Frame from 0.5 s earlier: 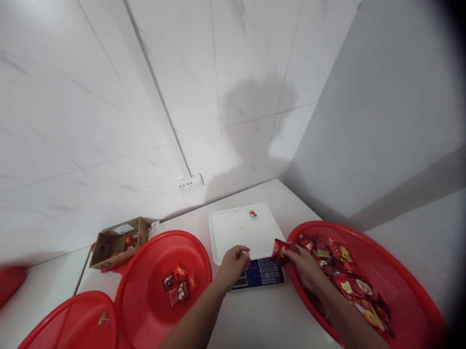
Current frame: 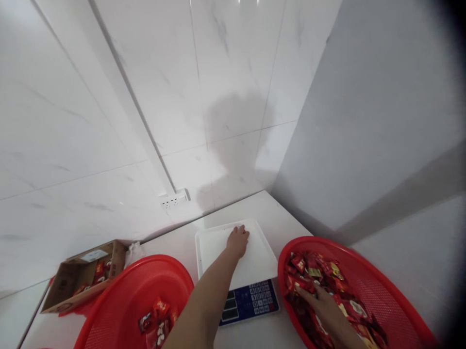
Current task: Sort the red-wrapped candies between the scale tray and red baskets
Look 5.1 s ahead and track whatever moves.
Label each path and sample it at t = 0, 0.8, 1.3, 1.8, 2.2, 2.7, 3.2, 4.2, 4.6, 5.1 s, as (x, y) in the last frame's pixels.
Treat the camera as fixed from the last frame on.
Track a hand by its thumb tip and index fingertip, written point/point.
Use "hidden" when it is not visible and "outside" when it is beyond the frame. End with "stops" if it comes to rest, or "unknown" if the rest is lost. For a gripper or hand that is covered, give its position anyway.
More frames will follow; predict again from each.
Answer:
small pink and white candy: (240, 228) (160, 303) stops
small red wrapped candy: hidden (250, 279) (246, 261) (234, 251) stops
red candy with gold label: hidden (239, 292) (227, 297) (240, 296) (244, 288) (248, 279) (247, 266) stops
left hand: (248, 239)/(251, 233) (198, 302)/(197, 286) (230, 303)/(226, 290) (235, 297)/(240, 288) (237, 279)/(237, 273) (234, 284)/(228, 275) (227, 290)/(225, 282) (271, 287)/(273, 281) (239, 275)/(250, 273) (233, 272)/(239, 269)
right hand: (297, 285)/(294, 281) (239, 287)/(240, 285) (243, 271)/(243, 264) (241, 279)/(235, 286) (250, 288)/(242, 276) (250, 272)/(251, 276) (307, 277)/(313, 261) (277, 317)/(261, 279) (261, 295)/(253, 260) (268, 289)/(262, 256)

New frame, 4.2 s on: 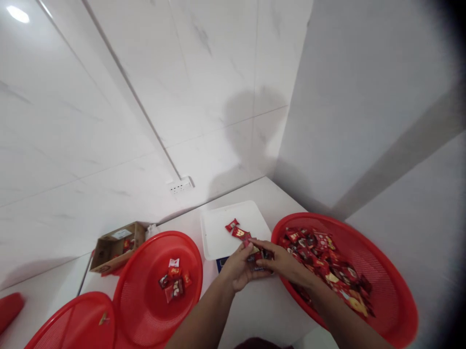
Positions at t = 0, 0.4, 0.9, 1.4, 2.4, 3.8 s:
dark maroon wrapped candy: hidden (252, 243) (255, 240) (256, 239) (245, 222) (245, 222)
pink and gold wrapped candy: hidden hidden hidden (232, 247) (250, 252) (249, 251)
left hand: (253, 242)/(257, 240) (230, 236)/(240, 236) (226, 236)/(231, 234) (227, 241)/(230, 235) (236, 246)/(244, 258) (250, 253)/(249, 259)
right hand: (257, 262)/(248, 240) (246, 249)/(242, 226) (250, 244)/(251, 224) (254, 243)/(253, 230) (250, 249)/(254, 250) (255, 255)/(248, 257)

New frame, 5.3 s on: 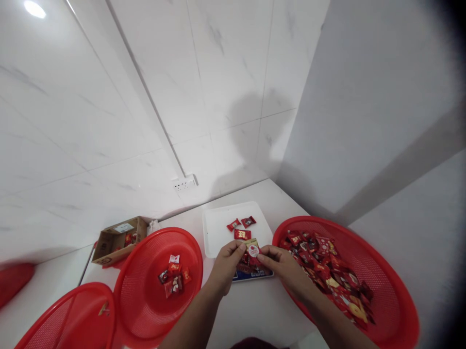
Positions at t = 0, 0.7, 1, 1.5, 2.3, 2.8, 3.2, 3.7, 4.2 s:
pink and gold wrapped candy: (253, 248) (251, 249) (251, 247) (256, 244) (261, 249) (260, 245) (259, 232) (254, 233) (254, 233)
crimson wrapped candy: hidden hidden hidden (253, 271) (260, 281) (258, 280) (236, 265) (249, 300) (247, 287)
dark red candy with white print: hidden hidden hidden hidden hidden hidden (235, 275) (246, 307) (243, 301)
left hand: (248, 244)/(248, 251) (245, 243)/(246, 249) (247, 246)/(247, 252) (255, 251)/(258, 259) (268, 264)/(267, 273) (262, 262)/(262, 264) (237, 265)/(231, 257) (253, 298)/(248, 287) (244, 282)/(245, 283)
right hand: (256, 255)/(257, 260) (255, 255)/(256, 260) (257, 247)/(253, 249) (263, 234)/(256, 228) (258, 246)/(257, 246) (259, 243)/(259, 245) (251, 234)/(252, 226) (252, 314)/(241, 294) (253, 295)/(254, 298)

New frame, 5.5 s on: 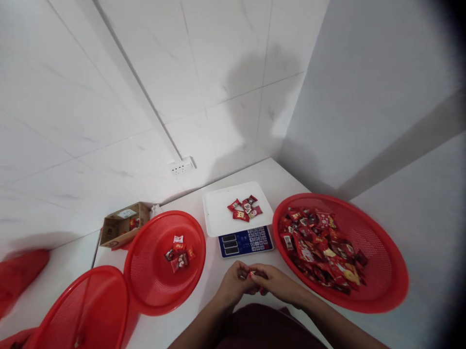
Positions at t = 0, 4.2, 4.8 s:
dark red candy with white print: (249, 274) (196, 243) (196, 243)
left hand: (260, 276)/(250, 272) (121, 285)/(123, 263) (237, 224)/(241, 212)
right hand: (250, 279)/(244, 278) (278, 229)/(273, 223) (250, 216)/(243, 208)

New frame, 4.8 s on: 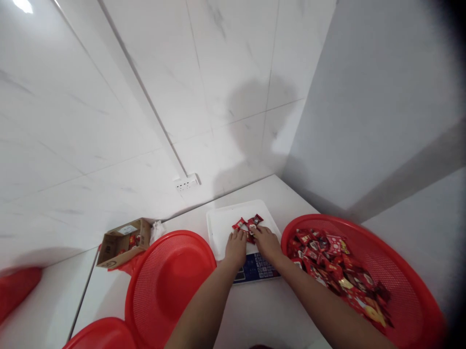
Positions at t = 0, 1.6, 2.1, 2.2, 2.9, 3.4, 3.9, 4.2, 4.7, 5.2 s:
small red wrapped candy: (239, 224) (239, 224) (239, 224) (239, 224) (239, 227) (194, 274) stops
red candy with gold label: (242, 234) hidden hidden hidden (187, 271) stops
dark maroon wrapped candy: (256, 220) (256, 220) (256, 220) (256, 220) (250, 222) (199, 284) stops
pink and gold wrapped candy: (260, 232) (258, 264) (216, 272) (208, 278) (187, 294) stops
crimson wrapped candy: hidden (262, 272) (212, 285) (201, 285) hidden hidden (179, 309) stops
square red snack packet: hidden hidden hidden hidden hidden hidden hidden hidden (326, 263) (289, 271)
long dark red snack packet: hidden hidden hidden hidden hidden hidden hidden hidden (332, 261) (302, 272)
right hand: (257, 237)/(250, 227) (255, 257)/(253, 253) (218, 264)/(215, 262) (219, 256)/(216, 249) (239, 230)/(238, 227) (212, 260)/(210, 243) (316, 285)/(313, 261) (327, 278)/(318, 262) (330, 266)/(322, 252) (303, 279)/(290, 263)

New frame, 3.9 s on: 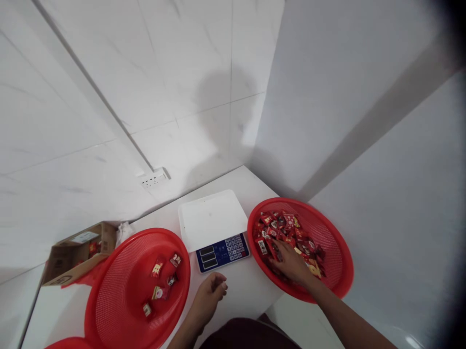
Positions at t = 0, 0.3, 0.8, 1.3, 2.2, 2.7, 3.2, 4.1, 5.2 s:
square red snack packet: hidden hidden (282, 239) (252, 251) (224, 264) (208, 228) stops
long dark red snack packet: hidden hidden (285, 236) (260, 250) (244, 256) (246, 256) (233, 277) (230, 280) (228, 284)
left hand: (225, 285)/(226, 281) (232, 283)/(232, 280) (233, 289)/(231, 285) (227, 263)/(241, 264) (222, 257)/(221, 250) (212, 241)/(216, 241) (230, 272)/(229, 269) (228, 276)/(226, 272) (225, 279)/(224, 277)
right hand: (274, 259)/(272, 239) (282, 251)/(276, 239) (284, 241)/(279, 231) (261, 256)/(252, 244) (251, 256)/(248, 254) (254, 255)/(251, 253) (268, 245)/(263, 240) unknown

